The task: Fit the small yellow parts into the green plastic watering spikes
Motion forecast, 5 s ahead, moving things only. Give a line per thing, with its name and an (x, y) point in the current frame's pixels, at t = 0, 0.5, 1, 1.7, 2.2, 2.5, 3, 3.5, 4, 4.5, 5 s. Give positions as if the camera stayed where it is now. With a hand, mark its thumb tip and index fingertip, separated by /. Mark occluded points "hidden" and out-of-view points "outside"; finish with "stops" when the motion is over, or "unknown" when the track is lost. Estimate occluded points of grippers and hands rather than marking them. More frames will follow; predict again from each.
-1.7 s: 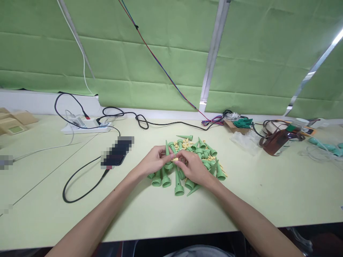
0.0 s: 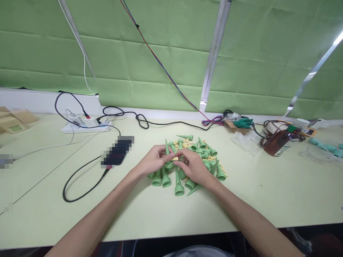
right hand: (175, 162)/(174, 159) (175, 160)/(176, 164) (176, 161)/(174, 161) (174, 162)/(174, 160) (175, 162)/(179, 168) (174, 162)/(176, 164) (176, 162)/(177, 166) (174, 163)/(176, 164) (175, 162)/(178, 167) (175, 163)/(177, 166) (176, 162)/(177, 163)

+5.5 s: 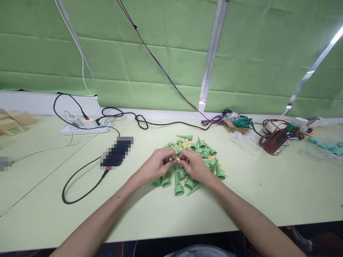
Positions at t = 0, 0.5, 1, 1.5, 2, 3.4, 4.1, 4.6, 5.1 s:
green plastic watering spike: (170, 159) (171, 161) (172, 161) (173, 161) hidden hidden (159, 147) (150, 140) (152, 143)
small yellow valve part: (177, 160) (177, 161) (178, 160) (178, 161) (178, 160) hidden (167, 144) (155, 141) hidden
left hand: (176, 160)/(176, 164) (174, 161)/(177, 165) (174, 161)/(174, 166) (174, 161)/(175, 166) (173, 161)/(174, 166) (172, 163)/(174, 170) (167, 145)/(167, 147) (155, 141)/(154, 139) (153, 144)/(154, 145)

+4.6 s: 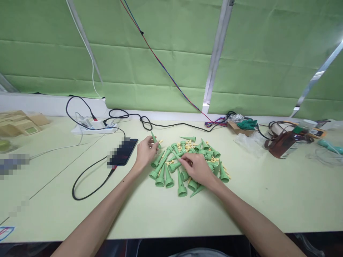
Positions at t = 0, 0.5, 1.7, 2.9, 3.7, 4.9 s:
green plastic watering spike: (177, 157) (177, 157) (179, 158) (180, 154) (176, 154) (167, 161)
left hand: (159, 142)/(158, 140) (158, 144)/(158, 146) (173, 151)/(174, 155) (178, 151)/(176, 159) (177, 149)/(176, 153) (173, 149)/(163, 157)
right hand: (180, 159)/(182, 166) (180, 160)/(183, 168) (183, 160)/(184, 156) (182, 158)/(182, 150) (177, 163)/(178, 153) (185, 159)/(178, 157)

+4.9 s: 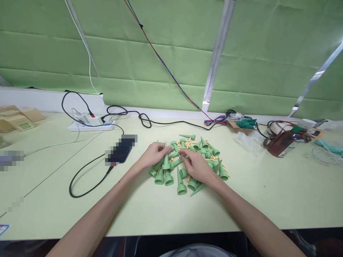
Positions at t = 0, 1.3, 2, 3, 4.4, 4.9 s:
green plastic watering spike: (166, 159) (172, 166) stops
left hand: (172, 147)/(162, 155) (179, 154)/(170, 161) (179, 154)/(169, 162) (175, 152)/(171, 154) (184, 160)/(182, 161) (182, 158)/(181, 161)
right hand: (184, 157)/(177, 155) (191, 175)/(192, 180) (187, 183)/(191, 176) (190, 180)/(191, 178) (186, 149)/(187, 152) (185, 150)/(185, 153)

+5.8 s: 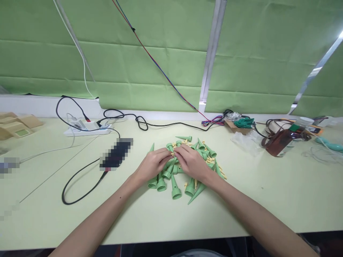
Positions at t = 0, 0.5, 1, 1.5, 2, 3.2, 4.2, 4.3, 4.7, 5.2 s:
green plastic watering spike: (170, 169) (170, 169) (170, 169) (170, 169) (171, 167) (172, 166) (170, 156) (171, 157) (172, 159) (173, 160)
small yellow valve part: (173, 153) (178, 158) (183, 151) (182, 152) (182, 153) (180, 156) (180, 155) (179, 156) stops
left hand: (172, 157)/(172, 162) (173, 160)/(175, 163) (171, 157)/(174, 159) (172, 160)/(171, 164) (171, 166)/(168, 171) (171, 167)/(168, 172) (174, 152)/(170, 157) (174, 153)/(171, 157) stops
right hand: (178, 154)/(173, 155) (178, 160)/(176, 162) (184, 152)/(185, 159) (183, 154)/(184, 160) (182, 155)/(184, 162) (181, 156)/(183, 163) (182, 156)/(181, 163) stops

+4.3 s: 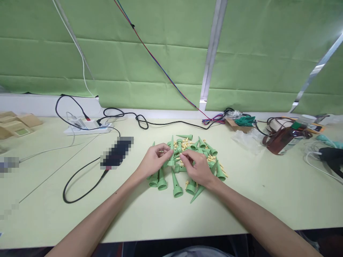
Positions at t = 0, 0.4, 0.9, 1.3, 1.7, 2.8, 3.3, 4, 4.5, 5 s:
left hand: (175, 151)/(171, 155) (176, 153)/(173, 157) (176, 153)/(173, 157) (177, 154)/(173, 158) (177, 155)/(173, 158) (176, 154)/(172, 158) (176, 155)/(172, 158) (175, 155)/(172, 159) stops

